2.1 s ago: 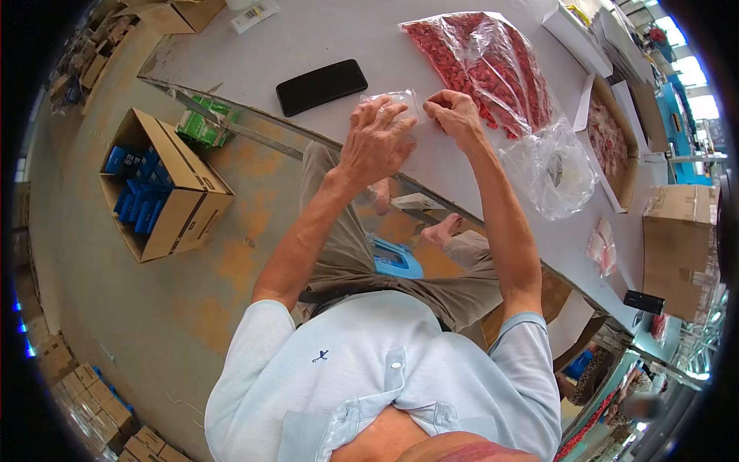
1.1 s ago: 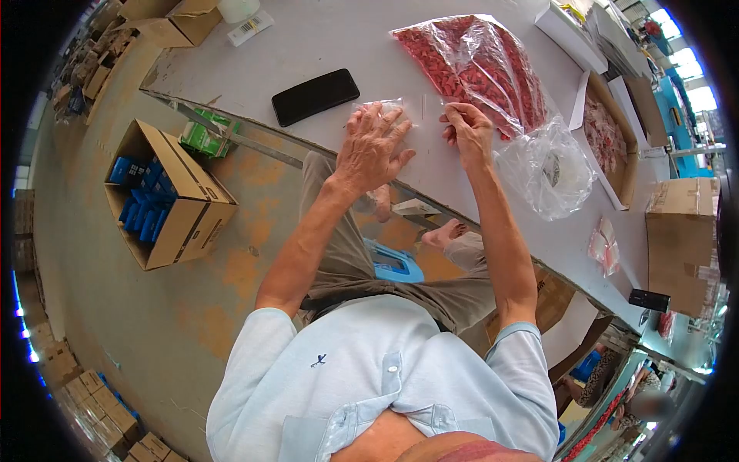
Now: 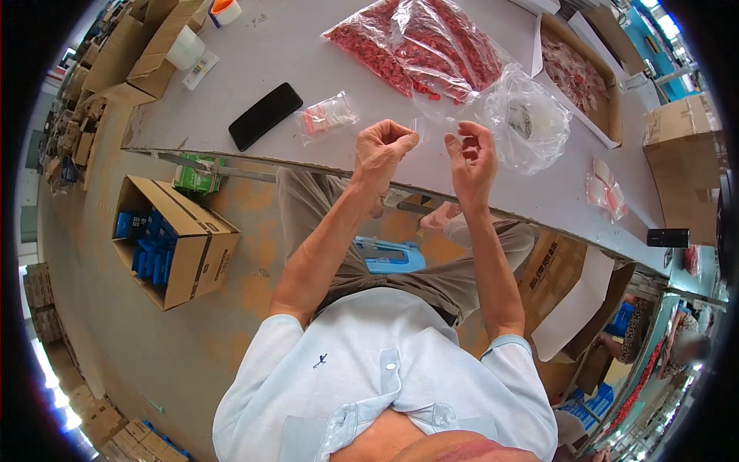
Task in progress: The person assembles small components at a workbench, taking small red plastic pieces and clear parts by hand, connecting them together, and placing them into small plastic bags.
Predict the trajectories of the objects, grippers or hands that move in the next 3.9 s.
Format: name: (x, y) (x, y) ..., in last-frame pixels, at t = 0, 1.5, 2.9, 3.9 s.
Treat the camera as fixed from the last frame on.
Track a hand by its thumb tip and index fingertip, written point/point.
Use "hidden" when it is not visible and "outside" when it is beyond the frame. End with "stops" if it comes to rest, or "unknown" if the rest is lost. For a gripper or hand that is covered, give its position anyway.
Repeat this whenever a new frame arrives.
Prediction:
small clear zip bag: (425, 131) (428, 148) (423, 159) (430, 154)
left hand: (417, 135)/(412, 137) (427, 148)/(424, 144) (420, 159)/(417, 158) (424, 158)/(425, 155)
right hand: (449, 132)/(456, 126) (435, 142)/(428, 144) (425, 158)/(426, 154) (434, 156)/(430, 156)

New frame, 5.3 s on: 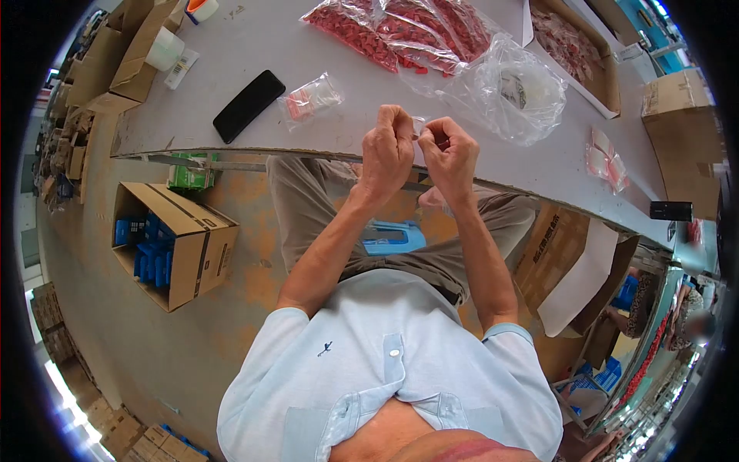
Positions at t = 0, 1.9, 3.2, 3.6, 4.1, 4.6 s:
small clear zip bag: (418, 126) hidden (431, 110) (435, 104) (433, 113) (437, 115)
tiny clear part: hidden hidden (505, 95) (442, 105) (435, 110) hidden
right hand: (427, 132)/(428, 132) (513, 94)/(510, 90) (511, 94)/(506, 92) (455, 104)/(449, 102) (444, 109)/(441, 107) (455, 104)/(452, 100)

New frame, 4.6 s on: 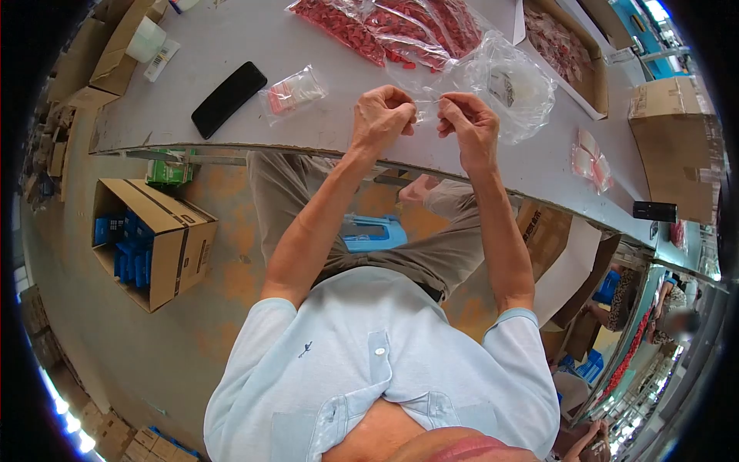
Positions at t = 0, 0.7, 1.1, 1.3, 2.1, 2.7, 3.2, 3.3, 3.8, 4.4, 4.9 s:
small clear zip bag: (425, 112) (402, 98) (394, 101) (393, 99) (390, 96) (392, 103) (396, 101) (398, 101) (412, 103) (406, 107) (411, 109)
small red plastic piece: hidden hidden hidden hidden (416, 65) (395, 87) (389, 92) (391, 91) (398, 100) (407, 111) (407, 121)
small red plastic piece: hidden hidden hidden hidden (413, 74) (401, 86) (416, 93) (413, 100) (411, 105) (409, 110) (410, 122)
left hand: (411, 104)/(412, 104) (394, 97)/(395, 96) (384, 97)/(384, 96) (382, 97)/(383, 96) (376, 93)/(376, 94) (384, 95)/(384, 96) (383, 91)/(384, 91) (383, 91)/(385, 90) (404, 104)/(409, 99) (395, 97)/(396, 100) (409, 105)/(408, 98)
right hand: (445, 102)/(441, 98) (505, 93)/(502, 87) (444, 86)/(444, 81) (408, 63)/(408, 52) (406, 74)/(410, 68) (393, 89)/(401, 85) (408, 101)/(411, 97) (406, 109)/(407, 109) (413, 103)/(417, 111) (418, 106)/(419, 93) (424, 102)/(420, 99)

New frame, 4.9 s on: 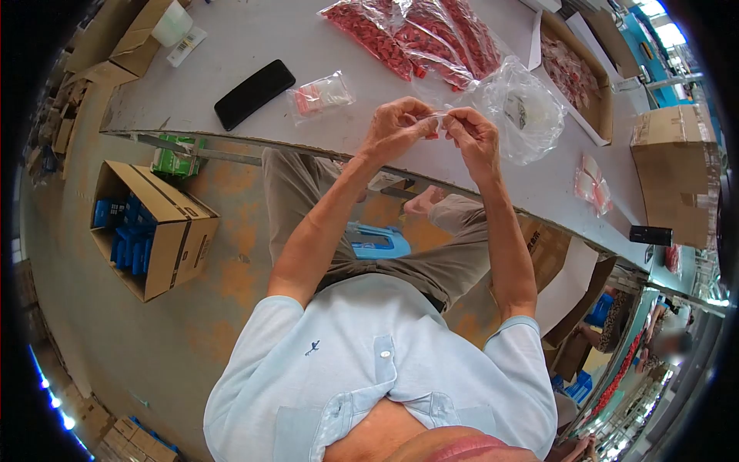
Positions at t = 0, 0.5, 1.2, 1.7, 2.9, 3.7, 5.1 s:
small red plastic piece: (431, 135) (424, 134) (415, 132) (418, 130) (422, 140) hidden hidden
small red plastic piece: (433, 136) (426, 135) (417, 134) (420, 133) (424, 142) hidden hidden
left hand: (434, 120)/(433, 114) (426, 119)/(426, 115) (420, 111)/(420, 109) (421, 111)/(425, 110) (428, 124)/(431, 120) (407, 140)/(406, 136) (328, 117)/(321, 95)
right hand: (449, 119)/(444, 116) (439, 116)/(436, 115) (438, 117)/(435, 117) (440, 119)/(438, 120) (438, 135)/(437, 136) (443, 118)/(437, 113) (352, 79)/(358, 68)

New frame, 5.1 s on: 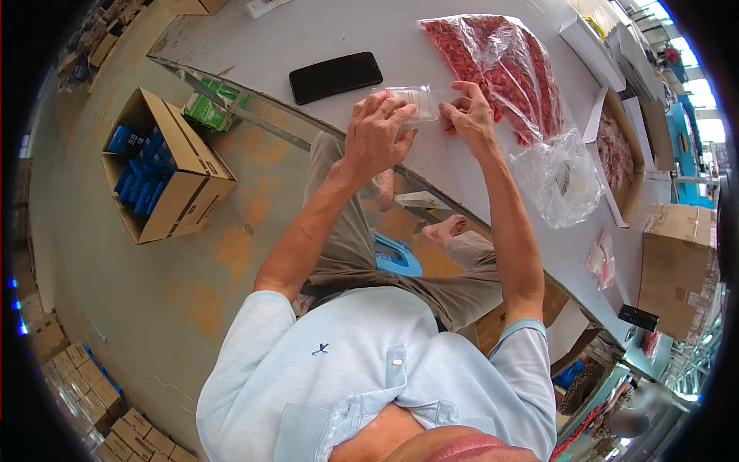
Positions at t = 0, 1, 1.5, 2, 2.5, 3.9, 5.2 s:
small clear zip bag: (425, 104) (468, 133) (479, 162) (477, 171) (481, 176) (478, 175) (484, 174)
left hand: (410, 131)/(412, 108) (444, 133)/(439, 123) (470, 161)/(467, 160) (480, 171)/(473, 169) (482, 180)/(478, 174) (482, 175)/(474, 175) (483, 171)/(482, 171)
right hand: (441, 103)/(448, 93) (486, 141)/(480, 135) (492, 166)/(487, 160) (481, 171)/(484, 168) (490, 175)/(483, 172) (484, 174)/(483, 174) (495, 172)/(487, 171)

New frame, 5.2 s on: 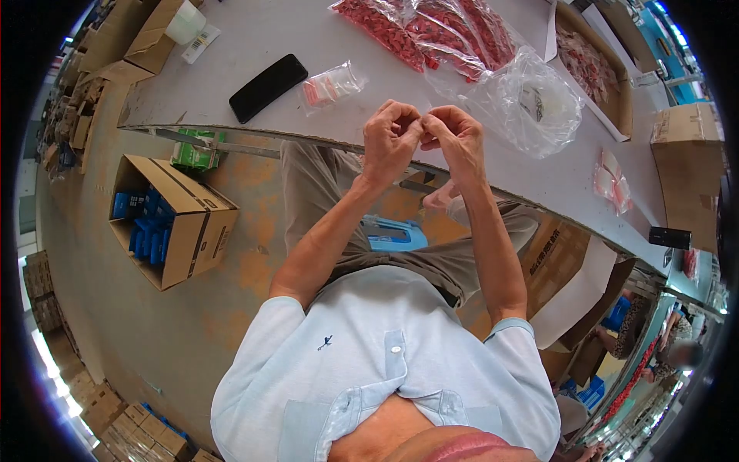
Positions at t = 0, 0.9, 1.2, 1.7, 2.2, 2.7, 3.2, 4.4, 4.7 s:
small clear zip bag: (421, 121) (425, 126) (433, 128) (432, 130) (433, 128) (431, 128) (434, 134) (440, 126) (437, 122)
left hand: (419, 119)/(418, 119) (422, 124)/(421, 124) (426, 128)/(424, 125) (425, 128)/(422, 127) (425, 127)/(422, 122) (426, 126)/(424, 125) (431, 134)/(430, 134) (439, 137)/(431, 134) (429, 126)/(423, 127)
right hand: (431, 115)/(424, 117) (431, 123)/(434, 123) (436, 128)/(436, 129) (435, 133)/(437, 134) (437, 131)/(439, 133) (434, 128)/(431, 135) (437, 140)/(440, 138) (445, 129)/(440, 135) (444, 136)/(442, 140)

